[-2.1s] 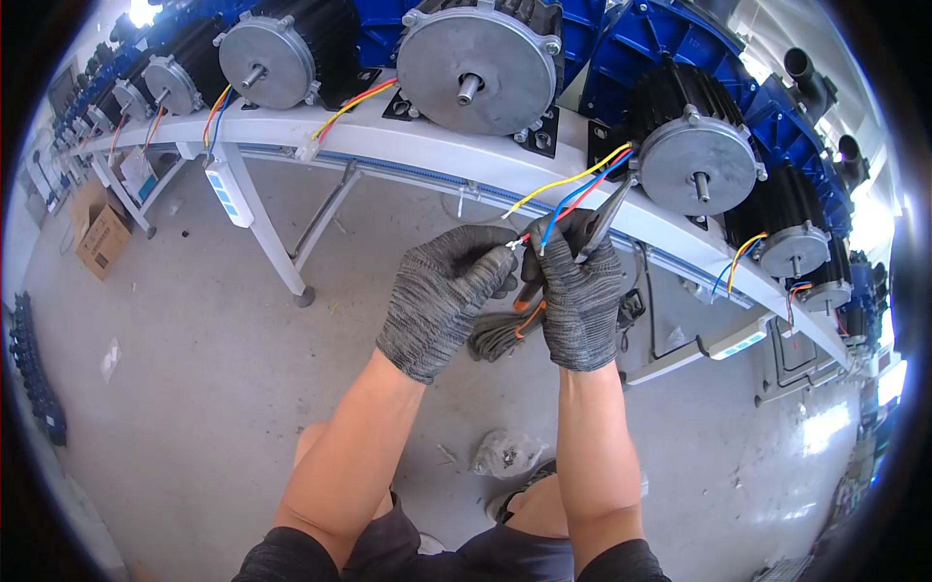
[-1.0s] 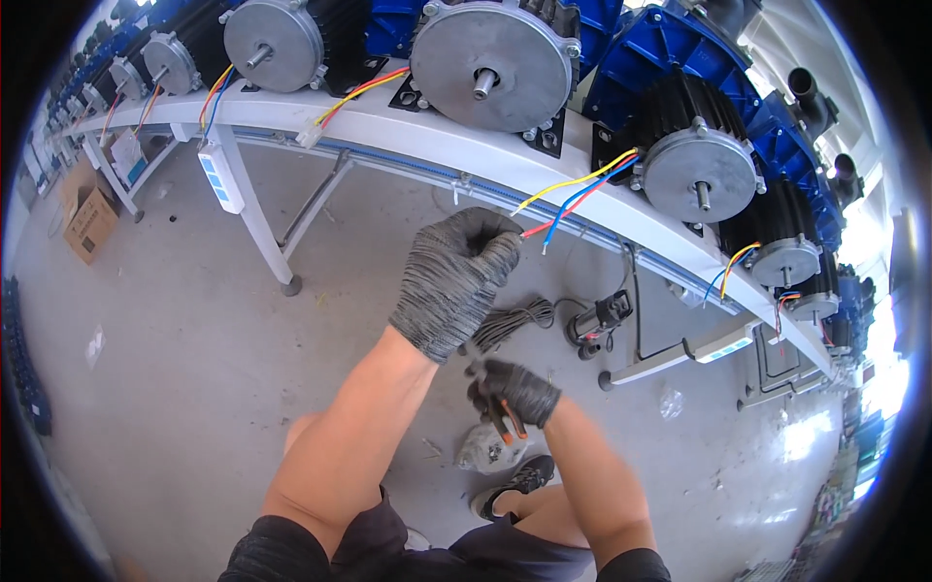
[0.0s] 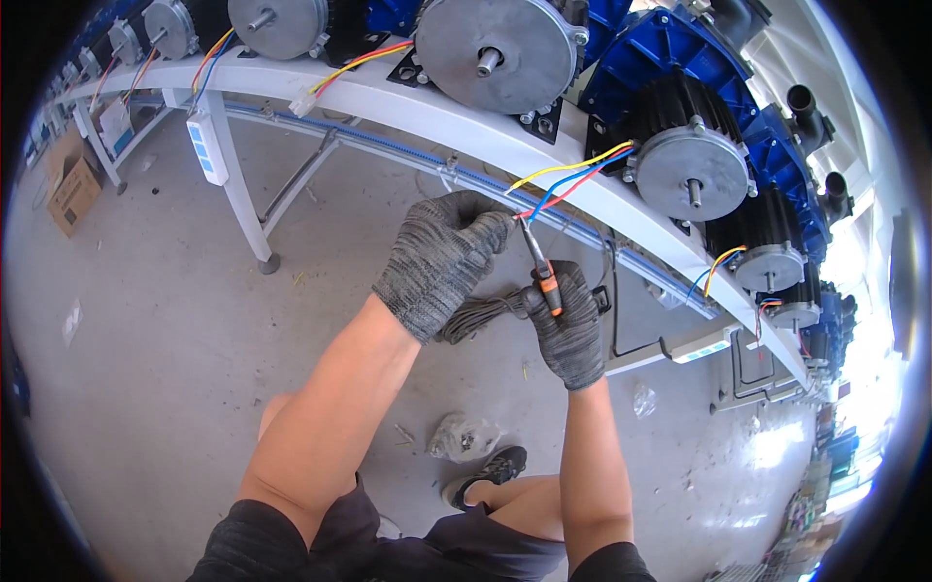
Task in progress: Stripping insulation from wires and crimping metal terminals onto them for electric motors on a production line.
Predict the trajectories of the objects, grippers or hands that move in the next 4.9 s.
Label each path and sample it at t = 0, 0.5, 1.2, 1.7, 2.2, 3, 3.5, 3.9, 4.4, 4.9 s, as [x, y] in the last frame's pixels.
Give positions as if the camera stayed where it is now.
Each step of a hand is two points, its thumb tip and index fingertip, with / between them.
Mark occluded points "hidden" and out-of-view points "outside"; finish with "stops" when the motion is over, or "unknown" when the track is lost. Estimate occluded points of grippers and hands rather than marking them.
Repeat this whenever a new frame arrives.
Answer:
small metal crimp terminal: [515, 217] [510, 213] [506, 208] [507, 207] [505, 203] [508, 199] [508, 202] [508, 206] [503, 203] [505, 213]
left hand: [506, 216]/[509, 224] [504, 214]/[507, 222] [502, 213]/[499, 218] [498, 215]/[500, 212] [499, 208]/[493, 208] [502, 208]/[495, 200] [503, 210]/[495, 205] [500, 213]/[496, 212] [496, 212]/[495, 216] [501, 217]/[504, 226]
right hand: [526, 295]/[534, 274] [526, 290]/[539, 274] [523, 300]/[534, 287] [525, 306]/[535, 298] [522, 312]/[530, 303] [523, 325]/[523, 300] [530, 326]/[534, 301] [530, 318]/[535, 301] [529, 311]/[540, 304] [522, 305]/[532, 281]

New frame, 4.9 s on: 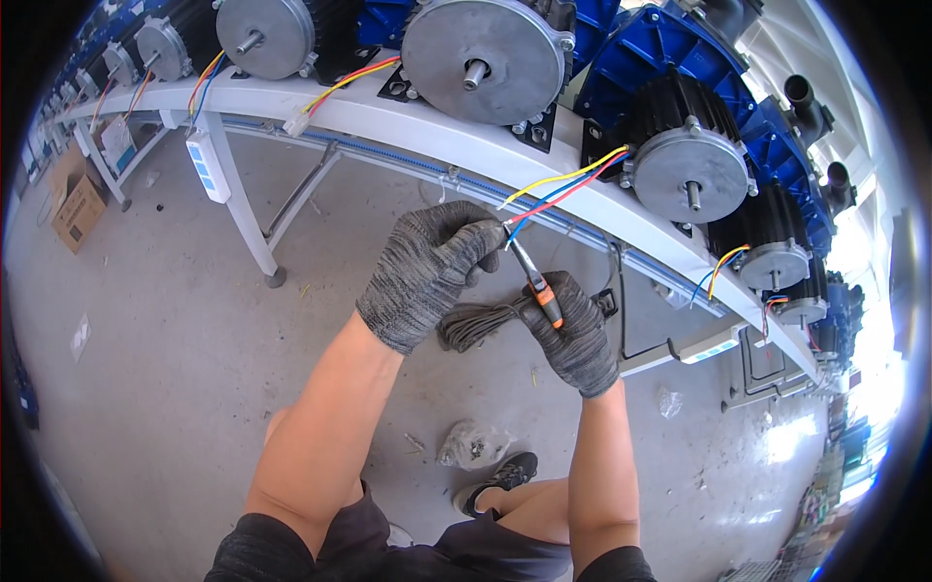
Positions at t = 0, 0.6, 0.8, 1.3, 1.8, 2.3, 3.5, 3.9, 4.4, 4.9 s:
left hand: [499, 229]/[503, 238] [505, 231]/[507, 241] [505, 229]/[508, 242] [502, 228]/[502, 234] [505, 232]/[504, 234] [503, 233]/[502, 232] [503, 232]/[502, 228] [496, 229]/[494, 221] [503, 233]/[502, 232] [500, 233]/[502, 235]
right hand: [526, 315]/[535, 290] [525, 316]/[534, 293] [524, 319]/[533, 299] [526, 319]/[536, 302] [530, 322]/[540, 308] [530, 323]/[539, 305] [529, 337]/[535, 308] stops

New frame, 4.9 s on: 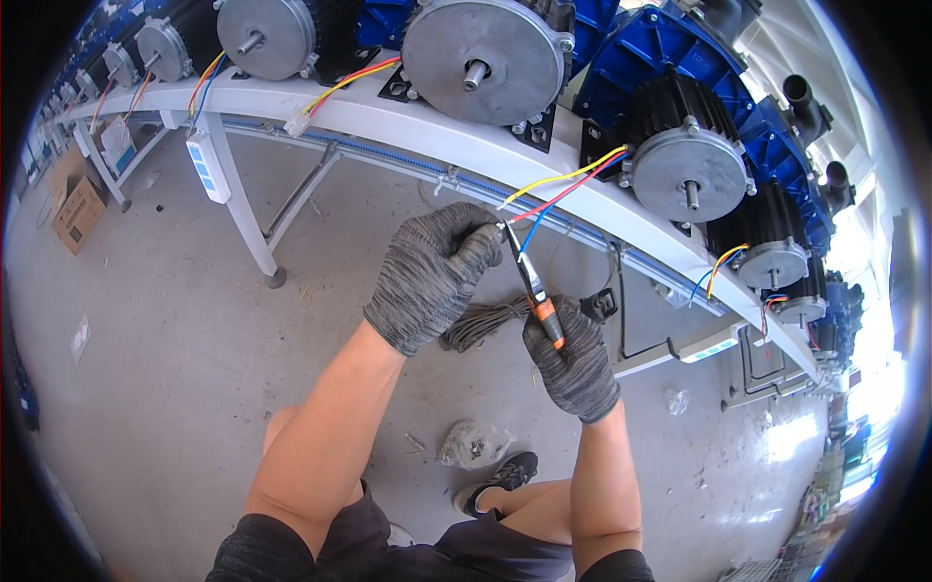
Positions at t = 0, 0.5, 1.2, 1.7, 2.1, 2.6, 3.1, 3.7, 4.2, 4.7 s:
needle-nose pliers with orange and black handles: [540, 304] [533, 305] [529, 319] [515, 318] [524, 301] [541, 262] [543, 256] [540, 257] [537, 262] [562, 349]
small metal crimp terminal: [502, 224] [505, 225] [497, 217] [497, 215] [498, 208] [516, 215] [521, 219] [520, 222] [517, 221] [510, 221]
left hand: [499, 233]/[501, 235] [500, 233]/[501, 237] [493, 221]/[501, 227] [491, 224]/[493, 229] [489, 214]/[492, 226] [503, 219]/[507, 220] stops
right hand: [532, 336]/[535, 312] [526, 346]/[526, 314] [545, 333]/[527, 320] [517, 351]/[495, 320] [520, 343]/[507, 295] [537, 316]/[528, 279] [540, 306]/[532, 267] [535, 306]/[532, 293] [531, 308]/[522, 292] [554, 365]/[544, 356]

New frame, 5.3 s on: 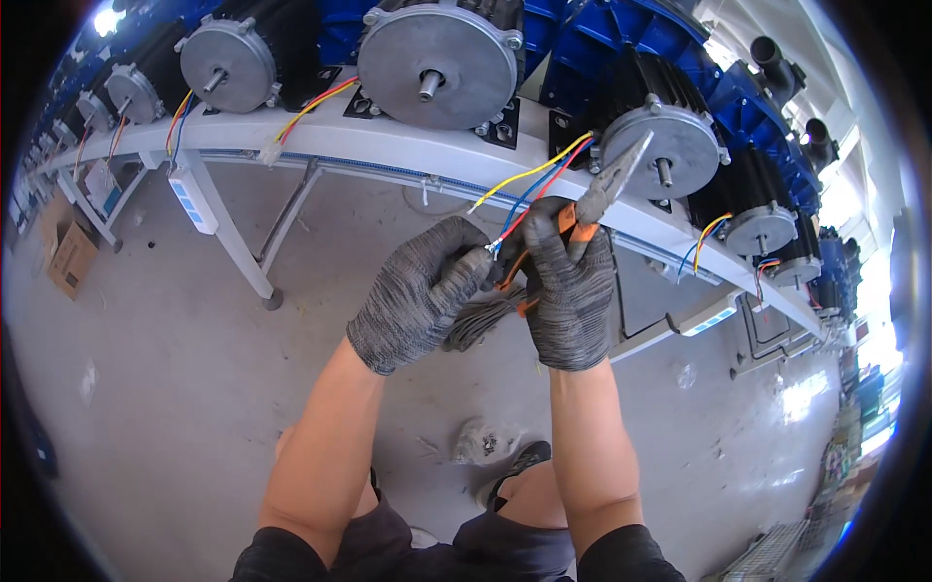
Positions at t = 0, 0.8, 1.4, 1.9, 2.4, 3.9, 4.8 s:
needle-nose pliers with orange and black handles: [578, 223] [589, 239] [517, 424] hidden hidden [530, 337] [550, 255]
red motor wire: [543, 191] [559, 199] hidden hidden hidden [527, 175] [527, 175]
yellow motor wire: [530, 172] [530, 172] [530, 172] [530, 172] [530, 172] [530, 172] [558, 187]
small metal crimp terminal: [494, 246] [511, 273] hidden hidden hidden [452, 208] [452, 208]
small metal crimp terminal: hidden hidden hidden hidden hidden [481, 298] [474, 220]
left hand: [491, 258]/[491, 260] [496, 276]/[491, 287] [432, 227]/[441, 216] [408, 232]/[423, 227] [417, 233]/[430, 230] [476, 315]/[482, 299] [461, 228]/[467, 212]
right hand: [538, 218]/[536, 214] [538, 241]/[548, 236] [504, 427]/[508, 425] [478, 446]/[484, 439] [485, 446]/[490, 444] [485, 322]/[488, 307] [533, 212]/[523, 214]

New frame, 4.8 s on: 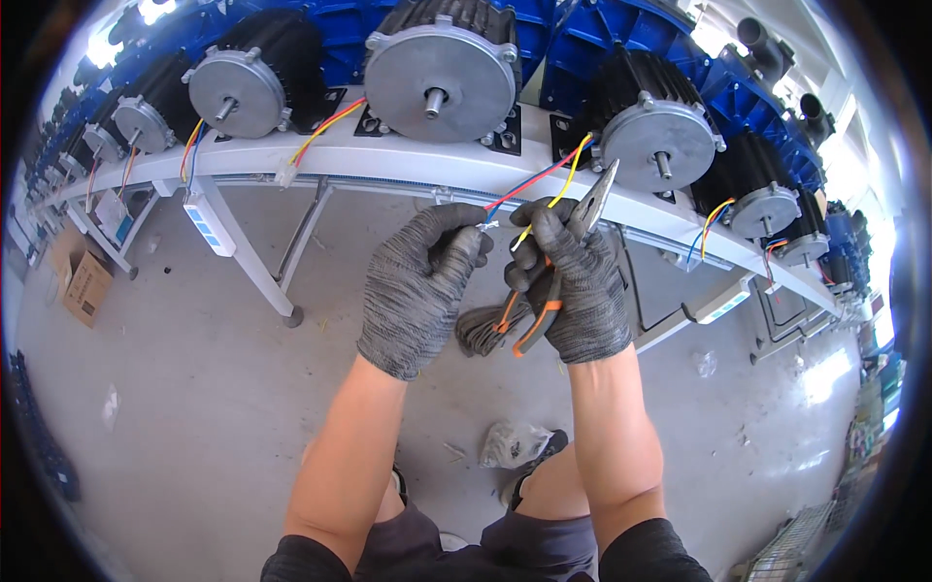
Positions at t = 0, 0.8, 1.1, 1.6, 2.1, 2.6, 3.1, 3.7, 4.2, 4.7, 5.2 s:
needle-nose pliers with orange and black handles: [562, 253] [558, 256] [554, 251] [559, 245] [557, 248] [509, 375] [529, 342] [574, 295] [569, 283] [568, 286] [566, 292]
small metal crimp terminal: [488, 226] [500, 244] [498, 243] [509, 241] [508, 237] [515, 229] [510, 228] [513, 226] [517, 229] [516, 226] [510, 224]
left hand: [476, 234]/[480, 218] [490, 256]/[496, 235] [493, 255]/[496, 232] [507, 254]/[506, 244] [502, 246]/[506, 238] [509, 236]/[511, 231] [510, 234]/[510, 230] [511, 231]/[512, 230] [515, 236]/[518, 240] [515, 235]/[516, 233] [499, 236]/[500, 230]
right hand: [543, 213]/[534, 216] [529, 219]/[528, 225] [518, 219]/[520, 219] [516, 222]/[525, 219] [530, 214]/[522, 223] [501, 348]/[488, 338] [530, 374]/[514, 341] [577, 326]/[563, 294] [574, 310]/[561, 275] [571, 314]/[563, 281] [574, 325]/[564, 303]

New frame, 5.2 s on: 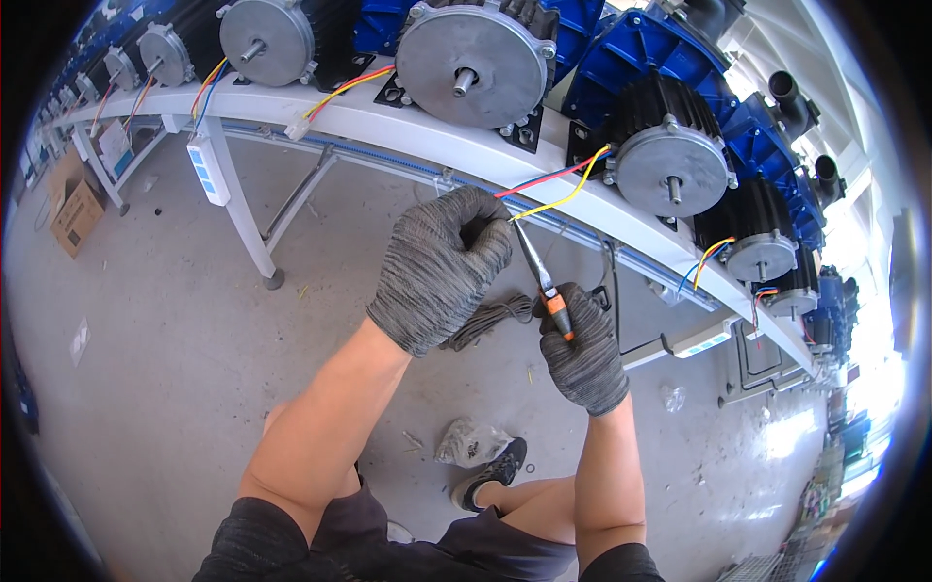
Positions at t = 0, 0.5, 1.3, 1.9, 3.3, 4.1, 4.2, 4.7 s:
left hand: [500, 229]/[502, 225] [497, 230]/[501, 221] [493, 229]/[499, 214] [499, 230]/[501, 221] [510, 238]/[511, 233] [518, 241]/[515, 249] [518, 241]/[516, 250] [512, 241]/[515, 237]
right hand: [556, 334]/[550, 310] [555, 340]/[545, 317] [557, 353]/[550, 338] [560, 355]/[546, 320] [555, 328]/[548, 294] stops

